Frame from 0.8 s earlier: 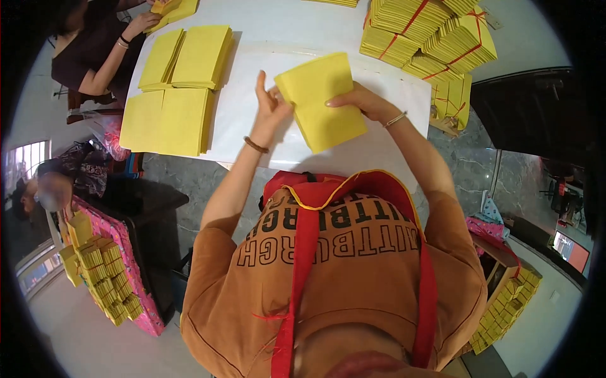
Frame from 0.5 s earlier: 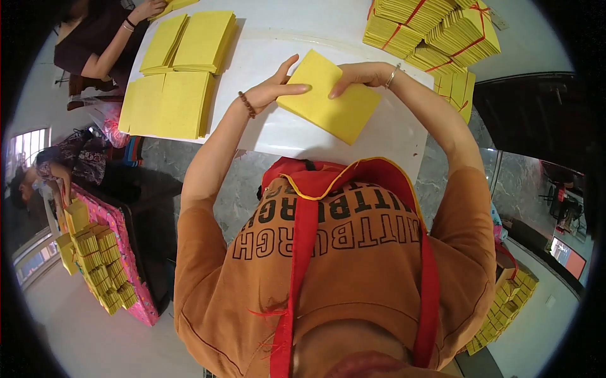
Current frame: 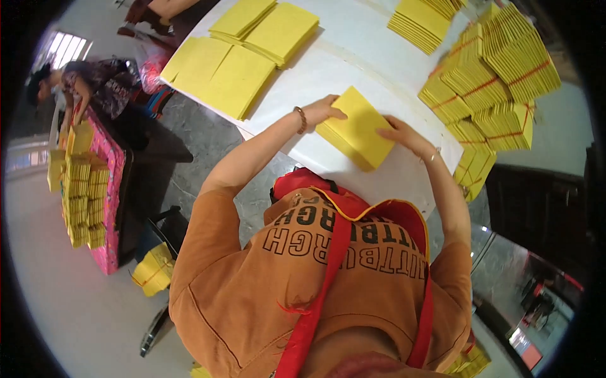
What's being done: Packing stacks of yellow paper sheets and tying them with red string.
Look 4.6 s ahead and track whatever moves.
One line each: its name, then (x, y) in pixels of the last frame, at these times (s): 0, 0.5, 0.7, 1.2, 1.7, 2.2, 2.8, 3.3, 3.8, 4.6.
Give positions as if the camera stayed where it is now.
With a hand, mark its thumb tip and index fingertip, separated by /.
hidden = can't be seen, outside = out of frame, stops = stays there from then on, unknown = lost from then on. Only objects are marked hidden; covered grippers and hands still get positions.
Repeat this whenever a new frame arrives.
stack of yellow paper sheets: (282, 33) (282, 33) (282, 33) (280, 32) (285, 32) (356, 32) (371, 72) (365, 50) (365, 53) (367, 64)
left hand: (348, 117)/(342, 101) (322, 91)/(315, 75) (283, 61)/(280, 49) (264, 53)/(267, 49) (265, 52)/(268, 46) (335, 59)/(317, 9) (354, 87)/(356, 52) (340, 67)/(330, 20) (352, 64)/(358, 28) (347, 76)/(345, 42)
right hand: (380, 131)/(375, 118) (385, 89)/(383, 86) (344, 44)/(341, 56) (291, 23)/(287, 32) (289, 31)/(293, 36) (357, 52)/(364, 30) (360, 96)/(367, 67) (369, 76)/(384, 53) (380, 76)/(383, 42) (376, 86)/(395, 62)

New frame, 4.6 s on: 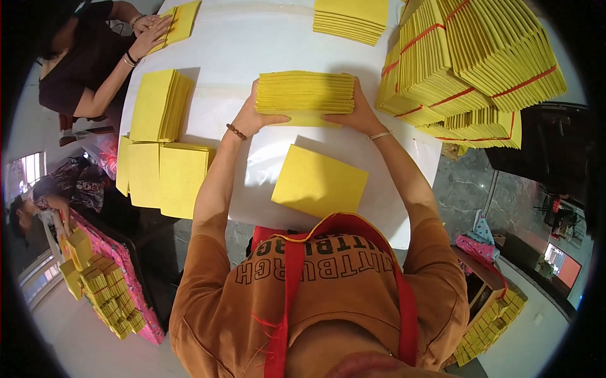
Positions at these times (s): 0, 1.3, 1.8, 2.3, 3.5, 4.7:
stack of yellow paper sheets: (306, 97) (297, 99) (301, 93) (290, 89) (280, 105) (286, 112)
left hand: (289, 121)/(273, 76) (283, 121)/(264, 74) (296, 133)/(286, 94) (295, 114)/(287, 79) (231, 77)/(213, 52) (238, 89)/(218, 72)
right hand: (325, 120)/(338, 77) (311, 143)/(332, 65) (308, 130)/(328, 66) (300, 97)/(319, 35) (304, 117)/(309, 77) (314, 101)/(304, 80)

